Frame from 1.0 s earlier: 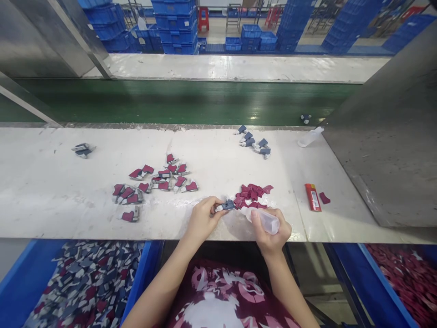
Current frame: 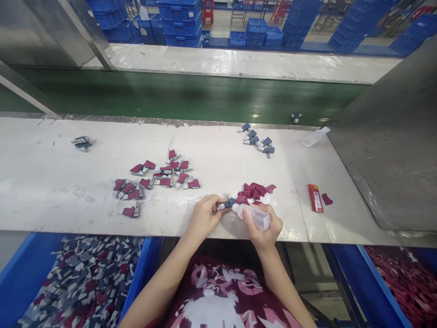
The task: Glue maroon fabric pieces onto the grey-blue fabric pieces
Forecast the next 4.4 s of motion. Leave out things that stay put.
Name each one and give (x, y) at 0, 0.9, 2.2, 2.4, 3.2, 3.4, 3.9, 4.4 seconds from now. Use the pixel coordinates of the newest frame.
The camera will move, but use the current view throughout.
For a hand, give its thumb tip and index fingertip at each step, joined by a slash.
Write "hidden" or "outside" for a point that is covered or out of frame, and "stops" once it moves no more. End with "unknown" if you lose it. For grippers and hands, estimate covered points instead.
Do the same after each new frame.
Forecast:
translucent glue squeeze bottle: (255, 215) (294, 191) stops
grey-blue fabric piece: (228, 204) (224, 199) (230, 197) (230, 197) (236, 202) (237, 205) (236, 203) (233, 204)
maroon fabric piece: hidden hidden (235, 198) (234, 198) (240, 207) (241, 210) (241, 209) (237, 209)
left hand: (227, 209)/(226, 205) (223, 202)/(221, 196) (232, 204)/(225, 189) (233, 206)/(226, 191) (238, 209)/(236, 197) (240, 211)/(238, 198) (239, 209)/(237, 197) (236, 209)/(234, 198)
right hand: (243, 210)/(250, 210) (285, 189)/(312, 188) (240, 200)/(242, 198) (238, 201)/(240, 200) (246, 201)/(237, 196) (250, 201)/(240, 199) (247, 202)/(237, 194) (244, 204)/(232, 195)

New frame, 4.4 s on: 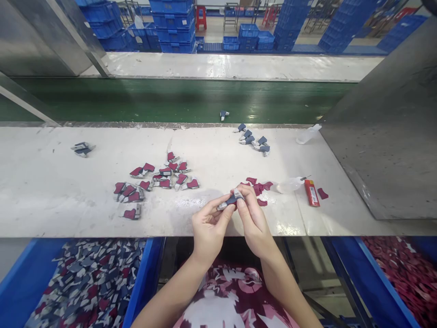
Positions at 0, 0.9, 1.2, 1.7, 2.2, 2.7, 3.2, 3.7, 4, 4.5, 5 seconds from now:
translucent glue squeeze bottle: (290, 186) (290, 186) (290, 186) (290, 186) (290, 186) (290, 186) (290, 186) (290, 186) (294, 210) (254, 208) (251, 206)
grey-blue fabric piece: (231, 200) (227, 203) (230, 203) (238, 193) (216, 197) (200, 197) (193, 197) stops
maroon fabric piece: (235, 205) (228, 199) (230, 197) hidden hidden hidden (192, 196) stops
grey-blue fabric piece: (224, 115) (224, 115) (224, 115) (224, 115) (196, 114) (188, 168) (209, 209) (224, 204) (226, 199) (225, 195) (224, 193)
left hand: (234, 206)/(232, 195) (224, 200)/(225, 197) (226, 199)/(228, 198) (217, 143)/(218, 144) (191, 118)/(191, 116) (184, 179)/(185, 173) (206, 215)/(210, 208) (219, 205)/(223, 201) (221, 202)/(223, 203) (219, 202)/(222, 196) (219, 202)/(223, 197)
right hand: (241, 200)/(230, 192) (231, 205)/(229, 190) (227, 209)/(224, 196) (238, 193)/(234, 188) (220, 198)/(213, 193) (195, 213)/(197, 194) (261, 196)/(264, 189) (267, 189)/(282, 174) (275, 200)/(291, 192) (241, 203)/(243, 195) (239, 201)/(240, 194)

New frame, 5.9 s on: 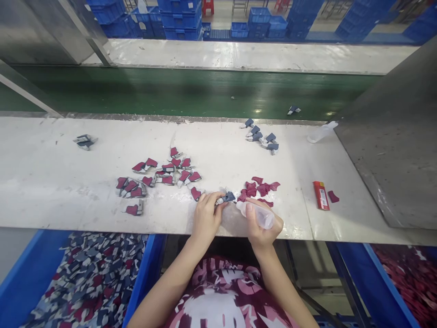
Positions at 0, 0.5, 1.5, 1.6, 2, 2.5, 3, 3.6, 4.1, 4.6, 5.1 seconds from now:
translucent glue squeeze bottle: (258, 214) (250, 211) (297, 192) (302, 191) stops
maroon fabric piece: hidden hidden hidden hidden (262, 204) (262, 190) (233, 201) (228, 206) (233, 208) stops
left hand: (223, 202)/(225, 196) (222, 201)/(225, 196) (221, 201)/(222, 196) (221, 201)/(222, 195) (222, 202)/(221, 195) (225, 203)/(225, 195) (224, 204)/(224, 195) (226, 210)/(228, 198) (229, 208)/(229, 200) (230, 211)/(232, 201) (230, 212)/(231, 201)
right hand: (247, 206)/(247, 201) (240, 204)/(239, 198) (295, 191)/(336, 191) (294, 197)/(329, 197) (257, 202)/(259, 196) (269, 188)/(271, 194) (236, 203)/(235, 198) (234, 207)/(230, 208) (235, 210)/(242, 213) (240, 205)/(232, 200) (238, 204)/(229, 197)

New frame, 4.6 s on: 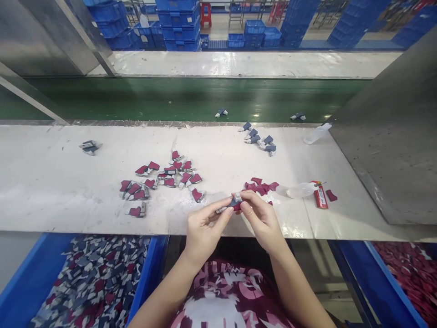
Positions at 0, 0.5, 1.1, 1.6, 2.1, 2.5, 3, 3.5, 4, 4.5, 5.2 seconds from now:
grey-blue fabric piece: (233, 202) (233, 202) (231, 203) (229, 201) (227, 191) (251, 182) (249, 179) (250, 187) (235, 192) (221, 190) (180, 188)
maroon fabric piece: (237, 208) (235, 208) (234, 207) (235, 203) (228, 193) (256, 184) (256, 178) (256, 187) (242, 186) (223, 189) (180, 187)
grey-blue fabric piece: (221, 113) (221, 113) (221, 113) (221, 113) (221, 113) (184, 110) hidden hidden hidden (210, 181) (209, 184)
grey-blue fabric piece: (298, 117) (298, 117) (298, 117) (298, 117) (298, 117) (298, 117) (298, 117) (265, 103) (241, 181) (236, 184) (231, 187)
left hand: (230, 210)/(232, 200) (231, 211)/(231, 200) (230, 211)/(229, 201) (227, 209)/(227, 199) (222, 198)/(223, 172) (191, 113)/(186, 107) (241, 112)/(238, 108) (242, 117)/(240, 114) (229, 184)/(233, 178) (222, 193)/(219, 186) (214, 191)/(208, 184)
right hand: (240, 203)/(232, 199) (238, 203)/(229, 196) (238, 205)/(229, 194) (232, 205)/(227, 192) (233, 187)/(230, 181) (263, 173)/(255, 166) (256, 171)/(253, 161) (268, 175)/(256, 169) (256, 183)/(246, 175) (228, 191)/(224, 178) (279, 195)/(285, 185)

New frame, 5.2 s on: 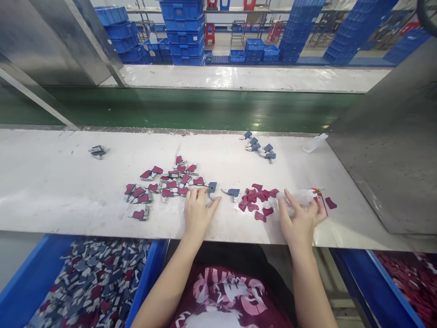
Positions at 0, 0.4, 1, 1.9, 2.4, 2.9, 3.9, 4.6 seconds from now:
translucent glue squeeze bottle: (302, 197) (291, 215) (255, 218) (257, 217) (264, 222) (253, 222) (256, 219) (256, 215)
grey-blue fabric piece: (212, 189) (226, 208) stops
left hand: (216, 196)/(210, 189) (220, 210)/(223, 204) (227, 212)/(226, 208) stops
right hand: (280, 201)/(285, 192) (270, 209)/(291, 203) (243, 212)/(245, 206) (247, 211)/(249, 205) (253, 217)/(254, 213) (242, 216)/(243, 211) (246, 215)/(248, 211) (245, 211)/(248, 206)

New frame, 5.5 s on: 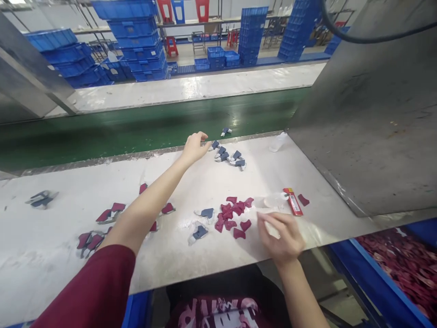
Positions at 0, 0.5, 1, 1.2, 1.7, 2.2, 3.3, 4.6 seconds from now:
grey-blue fabric piece: (199, 233) (199, 233) (199, 233) (198, 229) (203, 232) (206, 237) (209, 237) (214, 234)
grey-blue fabric piece: (226, 132) (219, 131) (231, 152) stops
maroon fabric piece: hidden (245, 203) (247, 206) (246, 206) (214, 233) (205, 244) (210, 242) (214, 241)
left hand: (209, 143)/(207, 140) (219, 137)/(218, 132) (210, 171)/(210, 164) (205, 230)/(197, 215) (204, 238)/(201, 232) (207, 247)/(205, 238) (208, 252)/(206, 239) (209, 249)/(211, 237)
right hand: (261, 215)/(261, 215) (244, 210)/(239, 201) (248, 210)/(245, 201) (252, 208)/(246, 203) (217, 236)/(218, 230) (209, 244)/(212, 235) (212, 246)/(215, 242) (213, 240)/(212, 230)

